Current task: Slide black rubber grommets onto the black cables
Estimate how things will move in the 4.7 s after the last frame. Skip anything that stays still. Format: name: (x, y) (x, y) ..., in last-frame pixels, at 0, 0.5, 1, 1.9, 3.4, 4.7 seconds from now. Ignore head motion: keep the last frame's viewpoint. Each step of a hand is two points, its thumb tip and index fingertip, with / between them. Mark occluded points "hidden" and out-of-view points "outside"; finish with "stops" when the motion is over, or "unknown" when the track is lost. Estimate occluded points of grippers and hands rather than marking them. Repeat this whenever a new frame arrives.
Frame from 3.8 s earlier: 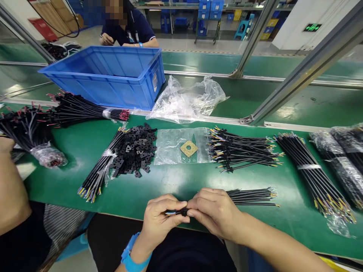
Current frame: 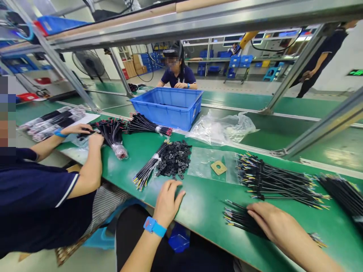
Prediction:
black cable with coloured wire ends: hidden (250, 193) (250, 192) (212, 196) (214, 207) (217, 214)
black rubber grommet: hidden (183, 186) (178, 185) (194, 192) (205, 207) (212, 211)
left hand: (182, 190)/(182, 183) (180, 186)/(182, 184) (178, 187)/(179, 182) (195, 192)/(192, 190) (206, 209)/(202, 203) (215, 217)/(211, 209)
right hand: (250, 209)/(247, 213) (241, 185)/(229, 178) (235, 185)/(224, 175) (230, 204)/(216, 196) (228, 205)/(218, 202) (218, 211)/(217, 218)

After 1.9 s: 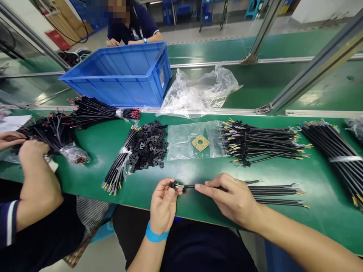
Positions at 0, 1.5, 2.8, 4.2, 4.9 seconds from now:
black cable with coloured wire ends: (192, 187) (197, 196) (200, 203) (278, 132) hidden
black rubber grommet: (173, 185) (188, 197) (195, 202) (261, 130) hidden
left hand: (172, 187)/(171, 181) (188, 200)/(185, 193) (198, 209)/(194, 200) (195, 201)/(194, 191) (171, 178)/(170, 168)
right hand: (213, 188)/(196, 186) (210, 191)/(200, 190) (200, 204)/(201, 205) (273, 133)/(260, 124) (235, 187)/(235, 188)

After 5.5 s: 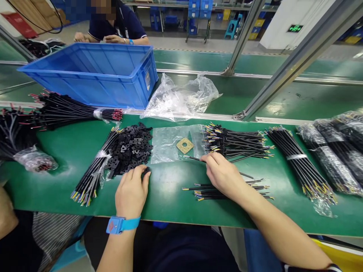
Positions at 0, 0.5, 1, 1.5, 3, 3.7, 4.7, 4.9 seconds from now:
black cable with coloured wire ends: (220, 167) (214, 166) (210, 167) (180, 193) (187, 216) (182, 215) (186, 222) (212, 199)
black rubber grommet: (146, 172) (163, 189) (158, 188) (156, 194) (174, 218) (172, 215) (181, 222) (192, 201)
left hand: (149, 172)/(147, 168) (163, 192)/(163, 184) (157, 191)/(156, 180) (153, 196)/(156, 184) (184, 224)/(179, 207) (181, 222)/(178, 207) (188, 236)/(185, 204) (157, 206)/(162, 186)
right hand: (210, 164)/(201, 160) (203, 162)/(195, 155) (204, 165)/(192, 158) (202, 194)/(186, 192) (193, 215)/(188, 214) (194, 218)/(184, 213) (189, 222)/(187, 217) (199, 204)/(195, 199)

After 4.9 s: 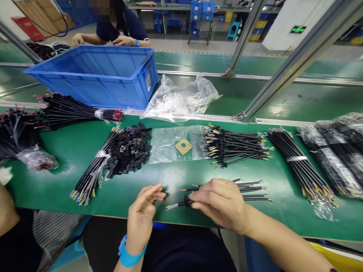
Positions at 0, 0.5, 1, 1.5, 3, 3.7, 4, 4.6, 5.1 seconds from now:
black cable with coloured wire ends: (207, 199) (212, 191) (213, 192) (252, 133) hidden hidden hidden hidden hidden
black rubber grommet: (187, 202) (191, 187) (192, 189) (236, 131) hidden hidden hidden hidden hidden
black cable with coloured wire ends: hidden hidden hidden hidden (218, 168) (209, 170) (195, 186) (176, 195) (172, 199)
black rubber grommet: hidden hidden hidden hidden (128, 170) (150, 188) (156, 192) (154, 194) (154, 196)
left hand: (153, 206)/(159, 186) (155, 198)/(159, 191) (157, 198)/(160, 191) (159, 198)/(160, 192) (131, 169)/(131, 167) (148, 191)/(145, 183) (154, 198)/(152, 186) stops
right hand: (194, 204)/(190, 199) (197, 189)/(193, 188) (196, 192)/(192, 190) (246, 131)/(237, 126) (203, 160)/(195, 156) (197, 165)/(187, 159) (196, 187)/(181, 183) (192, 197)/(178, 195) (190, 202)/(176, 199)

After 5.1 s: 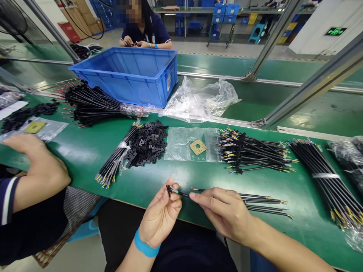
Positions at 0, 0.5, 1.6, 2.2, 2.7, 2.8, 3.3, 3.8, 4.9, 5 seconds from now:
black cable with coloured wire ends: (187, 196) (186, 200) (189, 196) (191, 195) (197, 194) (197, 192) (191, 195) (193, 209) (199, 218) (200, 218)
black rubber grommet: (169, 190) (168, 192) (171, 188) (171, 192) (173, 191) (173, 191) (181, 193) (186, 209) (193, 217) (194, 218)
left hand: (168, 193)/(168, 181) (167, 192)/(165, 181) (168, 189)/(168, 174) (168, 190)/(171, 180) (167, 191)/(171, 182) (167, 192)/(171, 182) (179, 195)/(176, 182) (190, 215)/(186, 207) (197, 223)/(187, 190) (197, 223)/(188, 188)
right hand: (205, 201)/(191, 196) (204, 205)/(188, 200) (205, 208)/(192, 197) (210, 199)/(196, 194) (210, 198)/(195, 192) (211, 196)/(196, 190) (208, 200)/(196, 191) (203, 211)/(196, 206) (201, 218)/(196, 222) (200, 219)/(197, 225)

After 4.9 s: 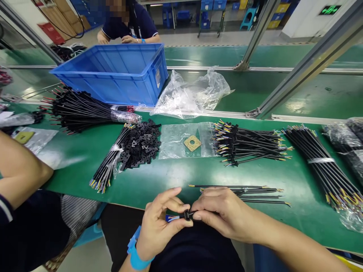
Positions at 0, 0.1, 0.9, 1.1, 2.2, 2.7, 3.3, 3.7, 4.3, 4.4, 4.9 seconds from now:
black cable with coloured wire ends: (193, 215) (194, 216) (268, 135) (263, 134) hidden hidden hidden hidden hidden hidden hidden
black rubber grommet: (187, 215) (188, 216) (243, 133) (243, 129) hidden hidden hidden hidden hidden hidden hidden
black cable with coloured wire ends: hidden hidden hidden hidden (222, 174) (221, 164) (217, 164) (199, 182) (181, 190) (181, 192) (188, 206)
black rubber grommet: hidden hidden hidden hidden hidden (157, 174) (158, 176) (159, 177) (164, 187) (167, 191) (179, 207)
left hand: (192, 221)/(179, 189) (192, 221)/(180, 187) (172, 186)/(165, 170) (174, 189)/(168, 175) (147, 162)/(144, 158) (157, 177)/(157, 177) (151, 175)/(160, 172) (157, 180)/(160, 171) (167, 191)/(167, 182) (172, 193)/(171, 184) (187, 212)/(186, 200)
right hand: (194, 216)/(191, 219) (194, 217)/(192, 222) (254, 139)/(244, 135) (252, 131)/(243, 126) (207, 170)/(206, 170) (209, 161)/(200, 155) (211, 161)/(198, 152) (207, 183)/(188, 175) (205, 197)/(184, 189) (204, 201)/(185, 191) (196, 207)/(192, 204)

